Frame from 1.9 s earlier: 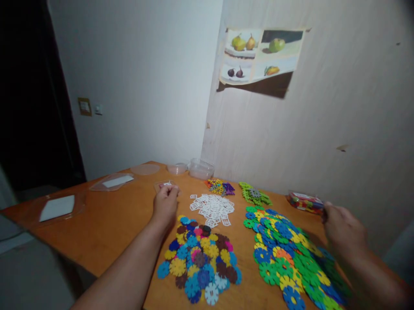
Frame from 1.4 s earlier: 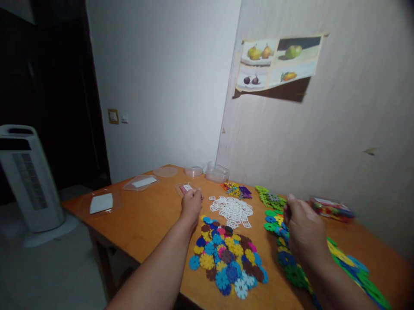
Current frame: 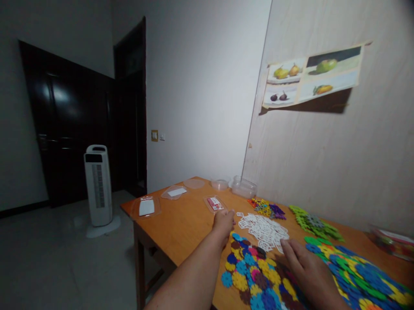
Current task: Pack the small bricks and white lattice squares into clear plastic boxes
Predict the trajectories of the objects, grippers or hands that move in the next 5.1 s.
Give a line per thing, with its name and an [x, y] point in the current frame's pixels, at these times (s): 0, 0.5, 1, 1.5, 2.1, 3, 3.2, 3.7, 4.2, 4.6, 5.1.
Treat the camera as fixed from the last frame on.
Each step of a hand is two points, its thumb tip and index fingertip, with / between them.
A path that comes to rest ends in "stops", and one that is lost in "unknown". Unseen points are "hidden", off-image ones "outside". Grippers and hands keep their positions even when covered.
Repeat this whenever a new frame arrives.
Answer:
clear rectangular plastic box: [245, 185] [245, 185] [245, 185] [246, 185] [244, 183] [225, 211] [222, 216] [221, 221] stops
left hand: [234, 211]/[232, 219] [217, 206]/[216, 212] [219, 213]/[218, 216] [216, 212]/[213, 208] [218, 213]/[215, 210] [202, 190]/[209, 197] [205, 189]/[210, 198] [211, 194]/[211, 201] [213, 189]/[218, 195] [210, 188]/[224, 196] [210, 187]/[223, 195]
right hand: [282, 247]/[282, 250] [282, 256]/[281, 248] [270, 201]/[270, 204] [255, 191]/[258, 186] [252, 187]/[254, 188] [246, 212]/[245, 211] [242, 218]/[241, 217] [250, 213]/[250, 208] [270, 232]/[275, 235] [263, 238]/[272, 238] [266, 226]/[270, 227]

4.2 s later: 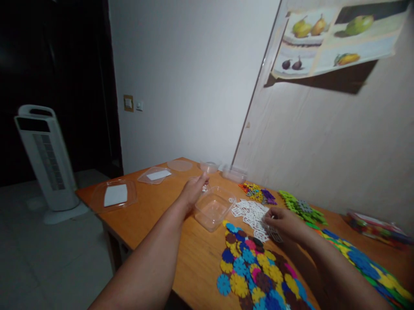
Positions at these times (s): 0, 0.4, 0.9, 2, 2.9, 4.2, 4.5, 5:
white lattice square: hidden hidden [265, 209] [246, 204] [248, 201] [209, 218] stops
white lattice square: hidden hidden hidden hidden hidden hidden [258, 211] [205, 220]
left hand: [205, 174]/[210, 180] [201, 172]/[217, 181] [202, 172]/[216, 181] [207, 195]/[203, 187] [194, 197]/[193, 195] [195, 196]/[196, 194] stops
right hand: [264, 219]/[269, 223] [256, 226]/[265, 225] [261, 214]/[264, 215] [250, 205]/[249, 201] [252, 202]/[250, 196] [248, 220]/[250, 221] [256, 208]/[256, 215] [257, 200]/[254, 200]

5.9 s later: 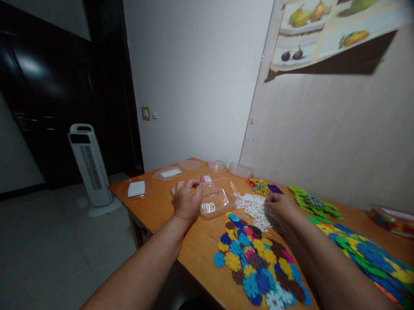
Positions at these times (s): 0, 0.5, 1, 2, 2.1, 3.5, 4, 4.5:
white lattice square: hidden hidden hidden hidden hidden [232, 186] [204, 202] [204, 202]
right hand: [269, 205]/[267, 207] [261, 196]/[264, 200] [263, 216]/[269, 214] [251, 196]/[254, 199] [250, 204]/[255, 207] [254, 188]/[250, 183] [260, 212]/[266, 213] [263, 198]/[265, 204]

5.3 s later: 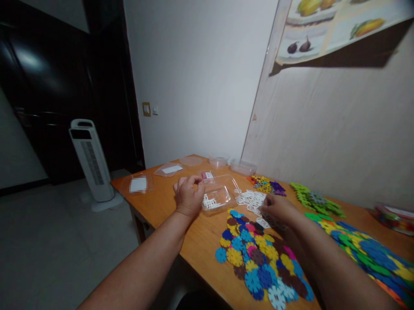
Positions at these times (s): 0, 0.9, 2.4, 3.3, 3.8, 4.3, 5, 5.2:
white lattice square: [263, 222] [263, 222] [263, 222] [265, 222] [266, 210] hidden hidden hidden
white lattice square: hidden hidden hidden hidden hidden hidden [264, 200] [233, 193]
right hand: [262, 209]/[267, 209] [268, 224]/[275, 221] [266, 212]/[270, 209] [275, 230]/[268, 222] [265, 218]/[271, 213] [266, 212]/[271, 209] [261, 203]/[271, 208] [257, 187]/[255, 185]

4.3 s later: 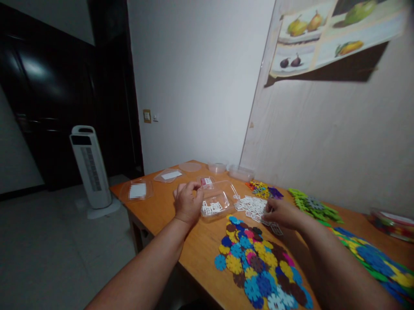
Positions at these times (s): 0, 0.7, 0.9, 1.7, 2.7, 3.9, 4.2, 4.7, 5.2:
white lattice square: hidden [263, 206] [232, 199] hidden hidden hidden hidden hidden hidden
right hand: [266, 218]/[270, 215] [260, 209]/[270, 214] [255, 193]/[254, 191] [256, 205]/[262, 206] [261, 215]/[265, 216] [270, 222]/[277, 223] [273, 223]/[276, 223] [274, 222]/[277, 221] [264, 201]/[265, 199]

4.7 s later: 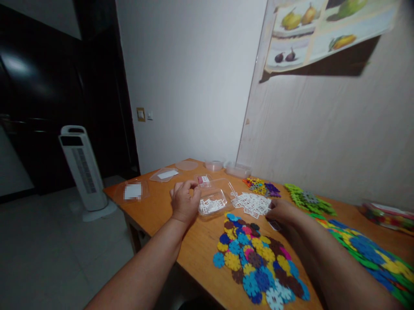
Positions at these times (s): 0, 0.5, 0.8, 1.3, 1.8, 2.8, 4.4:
right hand: [270, 218]/[273, 216] [260, 197]/[262, 196] [271, 226]/[277, 223] [275, 227]/[275, 221] [254, 197]/[254, 195] [266, 188]/[264, 190] [258, 182]/[255, 182]

